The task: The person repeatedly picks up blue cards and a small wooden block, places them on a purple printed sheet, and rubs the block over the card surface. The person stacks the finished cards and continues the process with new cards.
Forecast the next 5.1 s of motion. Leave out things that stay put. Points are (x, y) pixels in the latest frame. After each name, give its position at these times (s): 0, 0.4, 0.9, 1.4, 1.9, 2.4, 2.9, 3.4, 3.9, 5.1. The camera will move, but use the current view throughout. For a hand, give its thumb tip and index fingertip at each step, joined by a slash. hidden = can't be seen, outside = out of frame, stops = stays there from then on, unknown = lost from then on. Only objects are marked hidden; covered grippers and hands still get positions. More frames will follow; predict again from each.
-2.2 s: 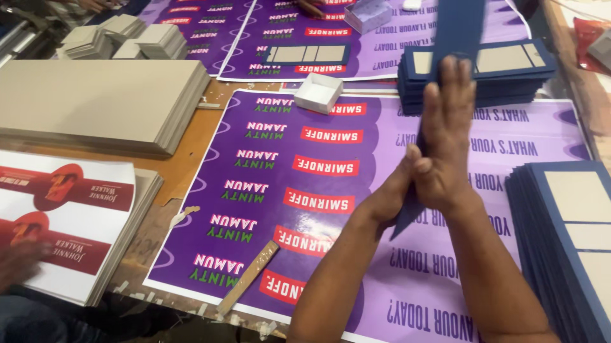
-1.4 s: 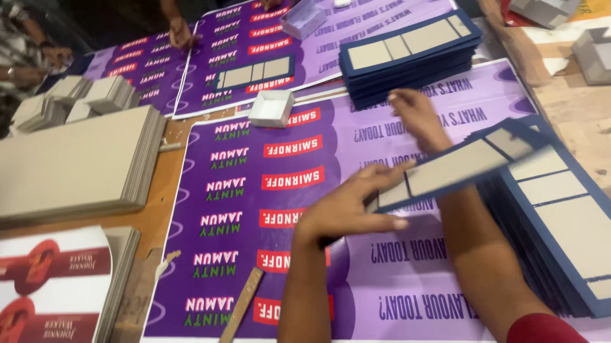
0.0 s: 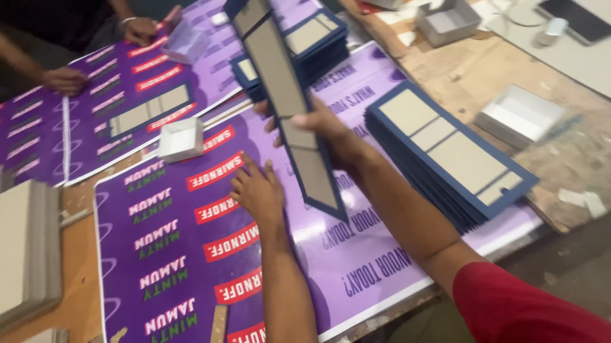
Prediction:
large blue Veylor card with beige panels: (284, 100) (425, 125) (464, 127) (457, 130) (457, 126) (446, 141) stops
left hand: (270, 165)/(242, 156) (271, 161)/(245, 148) (274, 157)/(240, 149) (278, 159)/(246, 151) (280, 163)/(250, 152) (281, 164)/(253, 153) (287, 165)/(264, 155) (291, 166)/(281, 162) (290, 171)/(279, 169) (293, 181)/(283, 176)
right hand: (299, 121)/(268, 90) (450, 145)/(457, 61) (437, 136)/(457, 84) (431, 135)/(452, 82) (426, 142)/(446, 96) (371, 197)/(372, 158) (296, 177)/(297, 173) (307, 176)/(306, 171) (303, 183)/(302, 177) (306, 192)/(303, 187)

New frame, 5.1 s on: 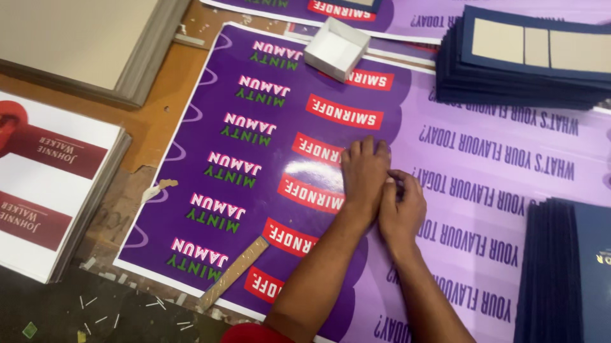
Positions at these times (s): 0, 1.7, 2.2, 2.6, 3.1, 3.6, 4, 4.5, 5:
small blue card with beige panels and notch: (348, 3) (353, 2) outside (384, 16) (418, 229) (392, 242) (384, 226) (373, 239) (399, 246)
small wooden block: (233, 273) (233, 273) (233, 273) (233, 273) (233, 273) (223, 277) (251, 284) (302, 302) (386, 254)
left hand: (386, 158)/(381, 144) (420, 189)/(413, 172) (417, 182)/(412, 168) (410, 153)/(403, 142) (363, 105)/(365, 107) (266, 183)/(251, 167) (274, 204)/(279, 203) (307, 228)/(305, 213) (369, 161)/(365, 140)
right hand: (391, 181)/(391, 172) (354, 23)/(374, 12) (366, 2)/outside (439, 53)/(435, 67) (457, 263)/(449, 258) (399, 269)/(423, 247) (353, 211)/(360, 177) (349, 222)/(365, 180) (365, 218)/(362, 202)

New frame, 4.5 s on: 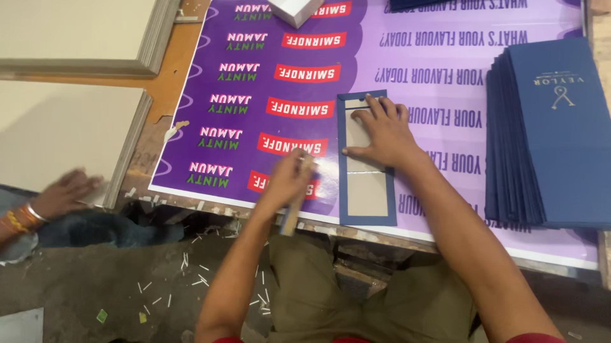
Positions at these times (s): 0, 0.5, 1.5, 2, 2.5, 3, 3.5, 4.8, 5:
small blue card with beige panels and notch: (366, 158) (384, 150) (384, 150) (384, 150) (376, 165) stops
small wooden block: (297, 193) (351, 122) (396, 98) (327, 109) (295, 126) (306, 125) (311, 191) (315, 229) (314, 209)
left hand: (311, 167)/(308, 156) (348, 85)/(345, 72) (271, 161)/(261, 157) (345, 96)/(341, 82) (324, 114)/(334, 99) (347, 123)/(353, 116) (352, 193)/(358, 184) (341, 240)/(356, 225) (343, 223)/(355, 204)
right hand: (347, 154)/(356, 116) (360, 147)/(357, 136) (407, 96)/(395, 106) (372, 134)/(375, 115) (363, 156)/(374, 120) (375, 132)/(376, 102) (377, 130)/(378, 100) (364, 132)/(372, 99) (364, 132)/(373, 99)

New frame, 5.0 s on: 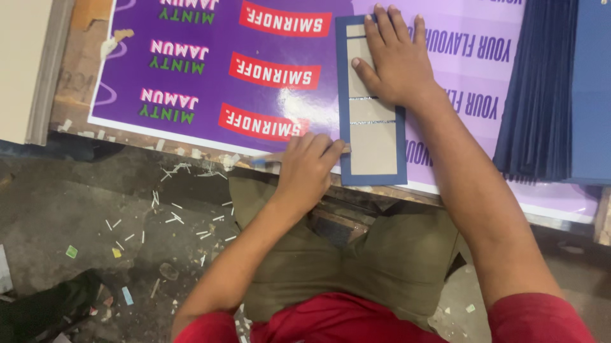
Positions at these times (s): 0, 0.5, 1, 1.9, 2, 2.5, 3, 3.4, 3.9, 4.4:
small blue card with beige panels and notch: (370, 100) (366, 103) (371, 104) (383, 83) (382, 82) (361, 87) (360, 90) stops
small wooden block: (298, 155) (287, 177) (262, 104) (263, 130) (265, 143) (254, 146) (267, 53) (275, 47) (287, 116) (309, 179)
left hand: (327, 168)/(342, 149) (309, 175)/(319, 154) (287, 91)/(286, 67) (295, 127)/(303, 111) (296, 142)/(304, 124) (284, 146)/(294, 125) (297, 43)/(305, 29) (309, 47)/(318, 33) (321, 112)/(327, 97) (346, 179)/(351, 156)
right hand: (357, 62)/(371, 18) (344, 82)/(367, 20) (329, 107)/(348, 33) (324, 133)/(315, 65) (323, 133)/(314, 65) (333, 94)/(333, 55) (338, 83)/(338, 42) (343, 77)/(337, 43) (348, 74)/(337, 42) (348, 73)/(338, 41)

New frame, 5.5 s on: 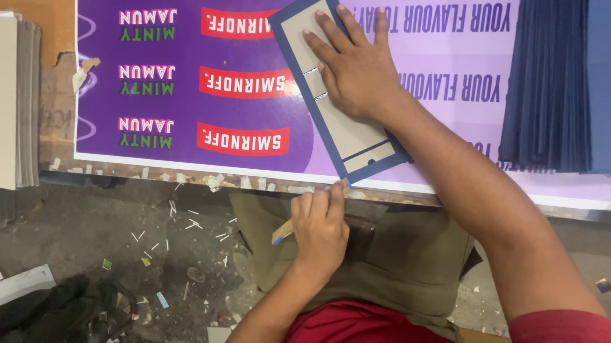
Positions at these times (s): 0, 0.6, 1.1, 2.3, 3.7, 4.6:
small blue card with beige panels and notch: (342, 91) (342, 91) (337, 92) (343, 100) (374, 84) (375, 81)
small wooden block: (307, 212) (310, 216) (353, 122) (249, 125) (225, 131) (242, 161)
left hand: (336, 206)/(340, 180) (347, 221)/(356, 193) (391, 162)/(403, 146) (277, 123)/(285, 105) (247, 120)/(251, 95) (272, 161)/(287, 139)
right hand: (325, 65)/(309, 30) (324, 67)/(308, 32) (315, 83)/(299, 49) (314, 89)/(306, 45) (328, 142)/(305, 71) (317, 142)/(305, 73)

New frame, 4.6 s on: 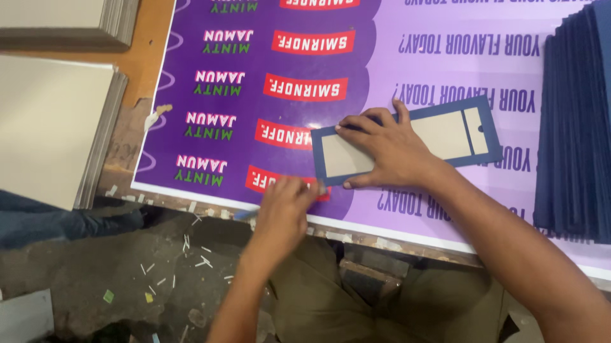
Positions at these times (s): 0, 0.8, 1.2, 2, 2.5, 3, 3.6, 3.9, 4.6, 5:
small blue card with beige panels and notch: (406, 141) (403, 136) (403, 143) (379, 146) (379, 140) (379, 137) (412, 155) (459, 146) (494, 97) (452, 144)
small wooden block: (277, 202) (274, 123) (275, 122) (319, 78) (303, 181) (297, 207) (305, 75) (316, 76) (322, 68) (317, 67)
left hand: (304, 204)/(321, 186) (301, 110)/(306, 100) (307, 109)/(309, 102) (351, 85)/(361, 73) (335, 195)/(347, 180) (313, 213)/(323, 194) (333, 47)/(332, 42) (346, 48)/(344, 42) (350, 39)/(350, 35) (348, 47)/(347, 38)
right hand: (348, 191)/(341, 129) (380, 194)/(342, 146) (360, 160)/(356, 139) (375, 117)/(375, 84) (378, 114)/(375, 80) (351, 114)/(380, 67) (371, 156)/(400, 94) (436, 149)/(434, 98) (541, 114)/(539, 94) (488, 167)/(479, 148)

